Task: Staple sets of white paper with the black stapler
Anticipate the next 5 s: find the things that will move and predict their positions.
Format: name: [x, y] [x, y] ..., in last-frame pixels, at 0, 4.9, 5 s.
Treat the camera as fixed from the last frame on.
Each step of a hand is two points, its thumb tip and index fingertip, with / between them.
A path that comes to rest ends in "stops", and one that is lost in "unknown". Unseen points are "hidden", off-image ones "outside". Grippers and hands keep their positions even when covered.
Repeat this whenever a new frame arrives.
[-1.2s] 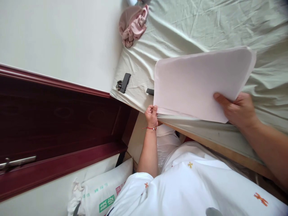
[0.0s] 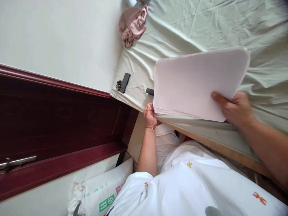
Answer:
left hand: [149, 104]/[154, 106] [157, 104]/[160, 94] [158, 104]/[159, 94]

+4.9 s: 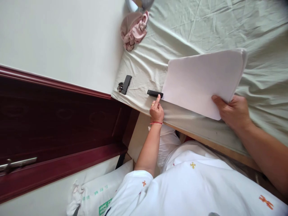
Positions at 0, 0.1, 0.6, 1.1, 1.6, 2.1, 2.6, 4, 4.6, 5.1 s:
stack of white paper: hidden [200, 84] [210, 77] [188, 96] [192, 92] [193, 90] [197, 87] [199, 84] [198, 85] [197, 101]
left hand: [158, 105]/[160, 96] [158, 105]/[160, 95] [156, 103]/[153, 99] unknown

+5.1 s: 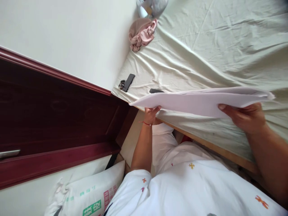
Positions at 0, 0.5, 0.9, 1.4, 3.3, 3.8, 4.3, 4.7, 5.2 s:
stack of white paper: [198, 102] [195, 114] [200, 96] [203, 93] [201, 93] [202, 87] [193, 99] [195, 97] [202, 91]
left hand: [160, 105]/[158, 106] [166, 112]/[165, 109] [165, 103]/[166, 103] [161, 100]/[159, 92] [160, 104]/[161, 93] [152, 101]/[155, 98] [160, 103]/[160, 102] [159, 101]/[158, 106] [160, 102]/[160, 105]
right hand: [216, 108]/[216, 103] [215, 115]/[207, 109] [216, 103]/[215, 102] [214, 100]/[213, 102] [212, 104]/[213, 107] [215, 100]/[215, 98] [210, 105]/[211, 109] [212, 102]/[212, 102] [217, 98]/[218, 98]

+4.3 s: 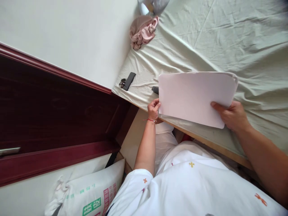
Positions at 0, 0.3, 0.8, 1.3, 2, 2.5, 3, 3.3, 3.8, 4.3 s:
stack of white paper: [195, 98] [197, 96] [204, 90] [204, 90] [205, 90] [203, 91] [203, 91] [201, 94] stops
left hand: [161, 102]/[161, 100] [160, 100]/[159, 104] [161, 100]/[160, 104] [161, 100]/[160, 105] [160, 101]/[159, 106] [159, 100]/[161, 103] [160, 101]/[159, 106] [156, 100]/[160, 103] [160, 100]/[158, 107] [160, 100]/[158, 107]
right hand: [212, 104]/[212, 108] [214, 101]/[214, 101] [219, 97]/[220, 97] [220, 97]/[221, 96] [220, 97]/[221, 95] [219, 97]/[220, 97] [219, 97]/[218, 98] [218, 98]/[217, 98] [215, 101]/[214, 102] [216, 99]/[214, 101]

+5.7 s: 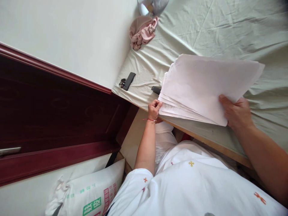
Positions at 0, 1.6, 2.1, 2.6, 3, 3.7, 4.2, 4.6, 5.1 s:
stack of white paper: [205, 88] [197, 103] [201, 96] [203, 99] [207, 91] [205, 91] [203, 100] [205, 100] [204, 95]
left hand: [162, 102]/[160, 106] [161, 105]/[157, 97] [168, 105]/[166, 99] [167, 100]/[168, 104] [166, 100]/[166, 94] [168, 99]/[170, 98] [169, 97]/[168, 102] [165, 97]/[164, 100] [159, 98]/[156, 89]
right hand: [219, 95]/[219, 95] [215, 109]/[218, 105] [213, 105]/[215, 98] [219, 105]/[221, 100] [221, 103]/[225, 96] [216, 105]/[220, 97] [216, 105]/[217, 105] [217, 107]/[219, 108] [214, 104]/[216, 102]

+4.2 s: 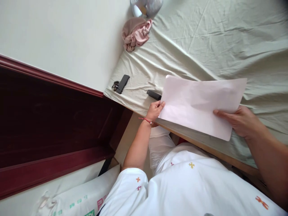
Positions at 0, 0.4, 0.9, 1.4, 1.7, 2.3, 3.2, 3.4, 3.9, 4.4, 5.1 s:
stack of white paper: [200, 106] [202, 106] [201, 101] [200, 100] [201, 99] [205, 98] [193, 101] [193, 99] [199, 94] [199, 92] [203, 90]
left hand: [166, 102]/[165, 107] [162, 102]/[161, 105] [156, 103]/[152, 94] [158, 104]/[156, 94] [154, 106]/[157, 94] [156, 107]/[157, 94] [156, 108]/[157, 107] [159, 107]/[159, 108] [162, 109]/[160, 109] [160, 108]/[158, 110] [160, 108]/[157, 111]
right hand: [213, 111]/[214, 110] [214, 113]/[216, 113] [211, 110]/[213, 107] [206, 111]/[208, 111] [206, 108]/[209, 109] [211, 108]/[215, 108] [209, 107]/[209, 107] [210, 104]/[210, 103] [215, 99]/[215, 99] [215, 99]/[215, 97] [217, 97]/[217, 94]

